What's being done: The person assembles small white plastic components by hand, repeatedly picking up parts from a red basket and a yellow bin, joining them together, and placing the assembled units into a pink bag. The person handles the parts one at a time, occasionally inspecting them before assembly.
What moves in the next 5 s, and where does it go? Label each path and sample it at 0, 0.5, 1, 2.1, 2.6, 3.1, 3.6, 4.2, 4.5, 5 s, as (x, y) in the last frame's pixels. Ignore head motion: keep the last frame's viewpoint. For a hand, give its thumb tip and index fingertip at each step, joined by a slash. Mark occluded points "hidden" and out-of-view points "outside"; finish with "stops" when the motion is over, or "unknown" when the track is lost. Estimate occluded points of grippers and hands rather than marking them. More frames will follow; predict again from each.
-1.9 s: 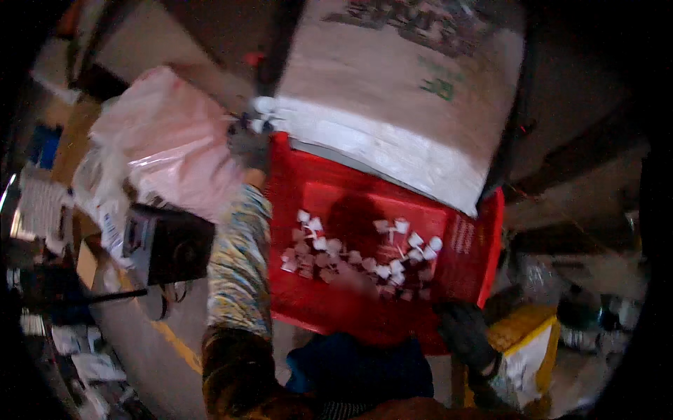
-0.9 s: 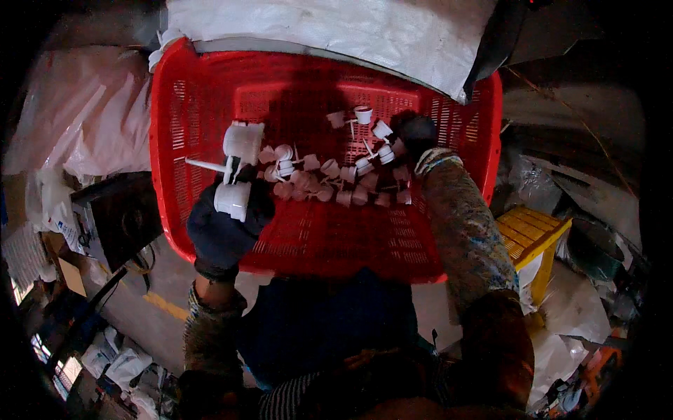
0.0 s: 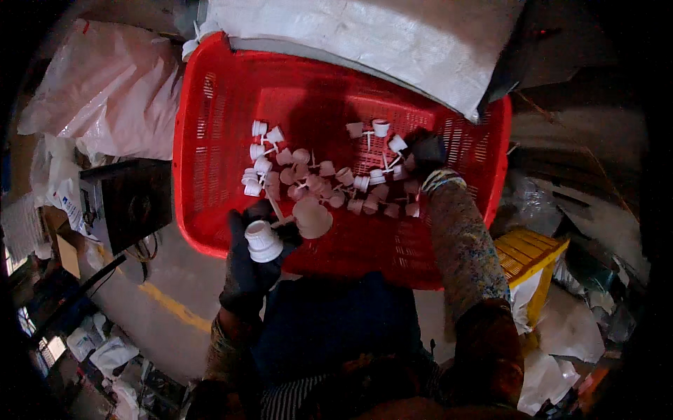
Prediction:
white twin plastic caps on a sprue: (284, 224) (270, 201) (326, 312) (401, 419) outside outside outside (375, 234) (255, 202) (258, 218)
small white round lid: hidden hidden (439, 302) (403, 417) outside outside outside (361, 260) (376, 139) hidden
left hand: (228, 215)/(264, 201) (242, 224)/(253, 190) (308, 318)/(313, 266) (397, 408)/(412, 393) outside outside outside (359, 221)/(339, 172) (256, 202)/(222, 165) (235, 228)/(223, 171)
right hand: (408, 152)/(409, 137) (414, 138)/(413, 130) (460, 312)/(456, 276) outside outside outside outside (346, 262)/(355, 234) (364, 159)/(368, 143) (382, 178)/(374, 163)

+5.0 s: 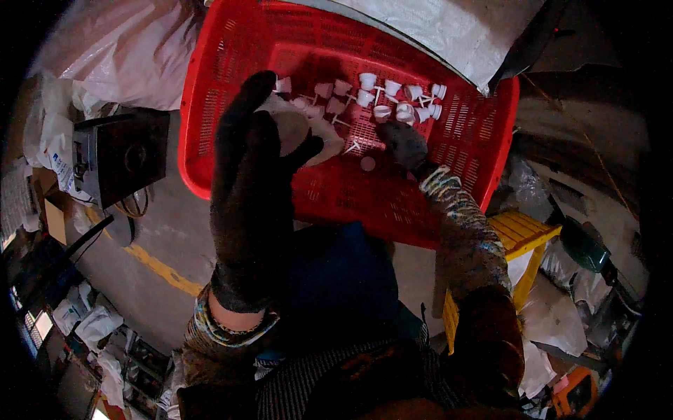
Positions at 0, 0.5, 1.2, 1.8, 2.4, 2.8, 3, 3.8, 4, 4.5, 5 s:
white twin plastic caps on a sprue: (300, 131) (291, 136) (388, 233) (425, 345) (429, 365) (431, 346) (429, 350) (428, 378) (426, 375) (422, 364) (417, 374)
small white round lid: (367, 164) (414, 202) (457, 241) (431, 337) (441, 346) (440, 325) (438, 332) (436, 358) (433, 355) (433, 353) (423, 364)
left hand: (278, 135)/(265, 84) (285, 151)/(256, 94) (390, 238)/(383, 176) (422, 328)/(451, 322) (420, 350)/(448, 340) (421, 326)/(442, 310) (414, 336)/(437, 310) (413, 383)/(434, 377) (410, 377)/(427, 371) (419, 356)/(432, 326) (417, 375)/(433, 357)
right hand: (386, 143)/(379, 128) (367, 162)/(367, 155) (482, 252)/(477, 214) (451, 347)/(464, 340) (427, 375)/(459, 368) (461, 346)/(472, 333) (437, 369)/(464, 363) (430, 374)/(454, 372) (425, 377)/(448, 371) (445, 376)/(471, 367) (435, 383)/(452, 374)

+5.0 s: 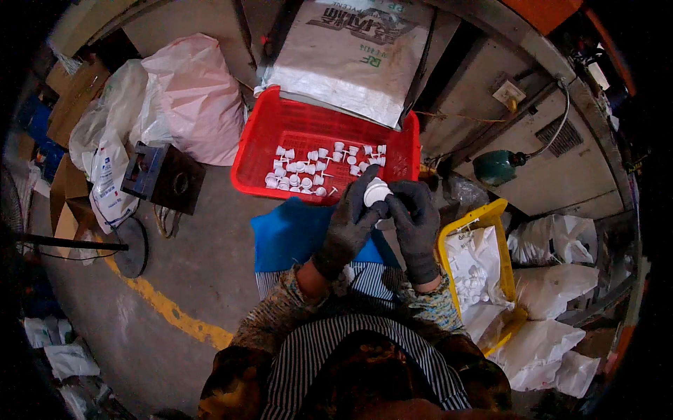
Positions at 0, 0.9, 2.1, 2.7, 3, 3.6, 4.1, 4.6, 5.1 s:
white twin plastic caps on a sprue: (376, 197) (376, 202) (371, 227) (365, 216) (360, 215) (364, 212) (361, 203) (360, 204) (325, 238)
small white round lid: (376, 191) (376, 196) (372, 208) (364, 203) (356, 201) (364, 208) (361, 201) (360, 201) (325, 237)
left hand: (380, 206)/(373, 171) (375, 206)/(375, 186) (370, 229)/(375, 204) (369, 224)/(371, 201) (361, 211)/(361, 193) (362, 217)/(362, 200) (366, 212)/(367, 200) (351, 194)/(360, 187) (348, 240)/(337, 223)
right hand: (391, 201)/(395, 187) (383, 204)/(382, 188) (385, 216)/(384, 202) (380, 205)/(378, 191) (374, 210)/(372, 192) (372, 214)/(367, 194) (368, 216)/(366, 200) (372, 213)/(371, 193) (340, 250)/(341, 227)

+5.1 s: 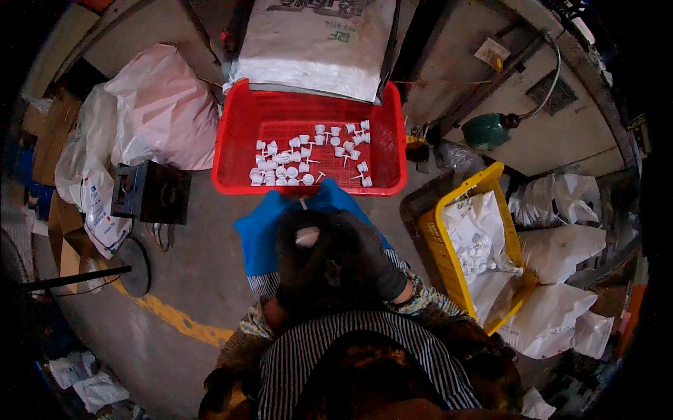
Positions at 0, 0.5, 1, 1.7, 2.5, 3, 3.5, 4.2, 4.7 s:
white twin plastic caps on a sprue: (307, 237) (278, 211) (314, 219) (311, 217) (329, 208) (334, 208) (294, 200) (195, 217) (154, 198)
small white round lid: (307, 235) (278, 209) (314, 218) (311, 215) (328, 206) (327, 197) (277, 198) (180, 222) (145, 208)
left hand: (332, 236)/(317, 219) (289, 211)/(280, 195) (326, 237)/(313, 205) (311, 224)/(307, 202) (329, 223)/(323, 192) (324, 214)/(319, 194) (291, 214)/(268, 181) (178, 215)/(178, 206) (167, 179)/(170, 174)
right hand: (325, 247)/(323, 222) (299, 231)/(291, 197) (322, 225)/(314, 192) (323, 225)/(318, 202) (335, 219)/(324, 191) (329, 203)/(324, 185) (310, 207)/(306, 185) (198, 213)/(202, 204) (163, 131)/(157, 114)

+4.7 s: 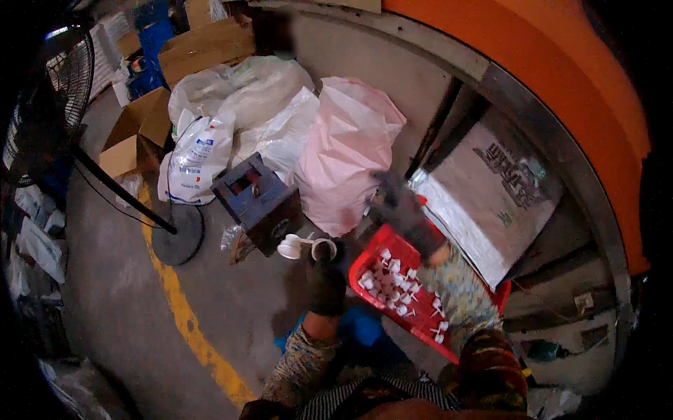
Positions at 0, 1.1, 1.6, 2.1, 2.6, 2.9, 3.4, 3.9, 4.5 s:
white twin plastic caps on a sprue: (306, 248) (321, 212) (327, 199) (323, 200) (321, 209) (322, 207) (317, 214) (307, 204) (313, 204)
small white round lid: (287, 246) (309, 208) (316, 193) (312, 191) (309, 198) (311, 196) (309, 203) (298, 191) (305, 195)
pink plastic bag: (347, 155) (356, 173) (364, 179) (351, 178) (342, 181) (342, 180) (340, 183) (337, 183) (357, 170)
left hand: (339, 249)/(337, 241) (333, 211)/(333, 204) (334, 203)/(334, 195) (351, 205)/(343, 191) (346, 210)/(336, 202) (348, 212)/(339, 204) (347, 224)/(336, 210) (320, 208)/(322, 202) (334, 205)/(321, 196)
right hand: (371, 204)/(376, 181) (376, 188)/(370, 177) (373, 173)/(369, 159) (359, 166)/(360, 162) (340, 155)/(342, 151) (340, 155)/(343, 152) (340, 157)/(344, 154) (343, 157)/(347, 154) (366, 158)/(369, 157)

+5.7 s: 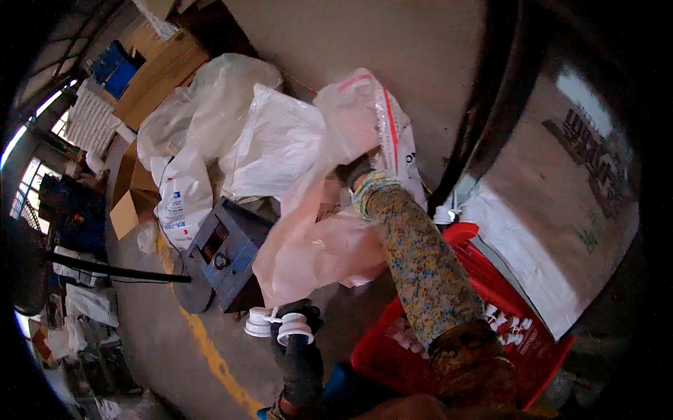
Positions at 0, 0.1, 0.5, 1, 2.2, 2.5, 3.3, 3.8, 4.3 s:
white twin plastic caps on a sprue: (277, 324) (277, 326) (277, 328) (281, 327) (294, 323) (336, 347) outside outside outside
small white round lid: (260, 315) (260, 317) (261, 319) (266, 318) (276, 315) (320, 337) outside outside outside
small white round lid: hidden hidden hidden hidden (342, 161) (398, 308) outside outside outside
pink plastic bag: (334, 199) (336, 200) (342, 203) (343, 192) (352, 199) stops
left hand: (296, 327)/(293, 308) (293, 329)/(291, 312) (291, 331)/(293, 315) (297, 334)/(297, 314) (315, 327)/(314, 309) (348, 362)/(370, 334) outside outside outside
right hand: (332, 161)/(334, 156) (329, 160)/(332, 155) (323, 158)/(326, 152) (324, 159)/(327, 152) (346, 173)/(345, 173) (408, 313)/(389, 276) outside unknown

